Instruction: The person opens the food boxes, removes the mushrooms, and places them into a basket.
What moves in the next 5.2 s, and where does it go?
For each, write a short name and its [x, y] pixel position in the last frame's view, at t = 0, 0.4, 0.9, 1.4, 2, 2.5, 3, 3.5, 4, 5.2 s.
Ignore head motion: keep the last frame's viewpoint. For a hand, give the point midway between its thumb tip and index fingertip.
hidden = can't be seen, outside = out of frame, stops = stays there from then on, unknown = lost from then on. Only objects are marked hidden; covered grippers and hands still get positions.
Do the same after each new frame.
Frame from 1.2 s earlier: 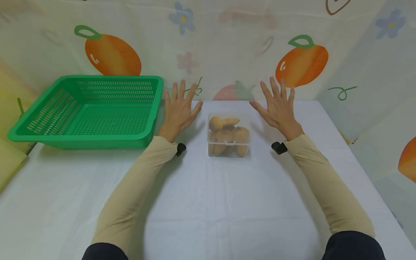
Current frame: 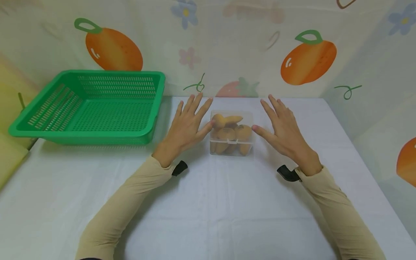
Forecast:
left hand: [209, 111] [225, 127] [229, 141] [228, 142] [228, 142] [228, 143] [228, 142] [228, 143] [225, 135] [208, 114]
right hand: [253, 113] [241, 127] [239, 131] [237, 135] [238, 135] [239, 134] stops

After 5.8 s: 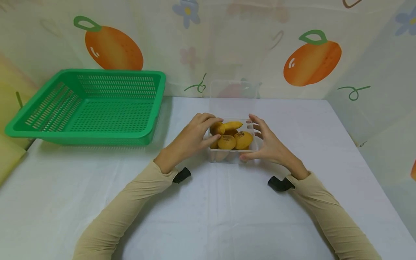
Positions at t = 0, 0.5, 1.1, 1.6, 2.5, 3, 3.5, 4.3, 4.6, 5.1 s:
slender yellow-brown mushroom: [226, 127] [226, 128] [227, 128] [227, 129] [225, 129] [218, 130] [217, 129] [193, 111] [189, 107] [175, 104]
left hand: [217, 128] [217, 129] [218, 127] [220, 127] [217, 127] [211, 127] [210, 127] [187, 109] [183, 106] [167, 103]

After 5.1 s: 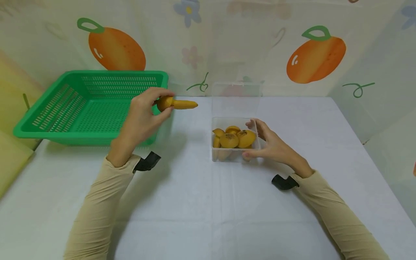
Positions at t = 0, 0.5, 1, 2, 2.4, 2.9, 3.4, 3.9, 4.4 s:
slender yellow-brown mushroom: [177, 104] [153, 104] [139, 105] [135, 120] [132, 131] stops
left hand: [170, 103] [146, 102] [132, 103] [133, 118] [133, 117] [139, 112] [156, 113] [178, 119] [197, 122]

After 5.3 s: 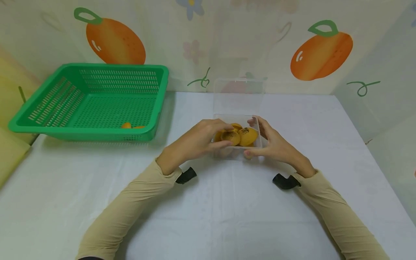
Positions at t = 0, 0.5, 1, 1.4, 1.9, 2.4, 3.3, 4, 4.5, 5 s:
yellow-brown mushroom with dark-marked cap: [229, 141] [229, 140] [227, 134] [219, 128] [220, 128] [217, 126] [193, 110] [168, 99] [153, 97] [138, 101]
left hand: [229, 137] [232, 137] [227, 130] [219, 123] [216, 123] [213, 125] [191, 111] [165, 101] [151, 98] [135, 101]

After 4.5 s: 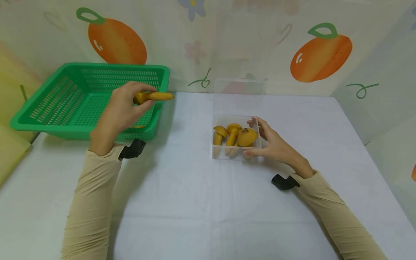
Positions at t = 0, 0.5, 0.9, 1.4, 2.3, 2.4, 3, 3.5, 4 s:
yellow-brown mushroom with dark-marked cap: [153, 97] [139, 100] [136, 107] [136, 111] [141, 112] stops
left hand: [151, 98] [136, 101] [135, 108] [135, 111] [153, 107] [158, 108] [180, 116] [198, 119] [219, 126]

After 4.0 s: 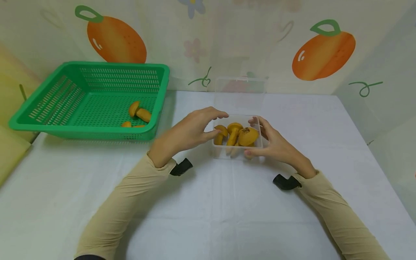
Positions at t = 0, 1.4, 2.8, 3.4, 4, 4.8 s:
large thick yellow-brown mushroom: [248, 140] [247, 138] [218, 128] [215, 128] [208, 132] [178, 111]
left hand: [220, 125] [246, 136] [216, 122] [209, 126] [205, 134] [175, 114]

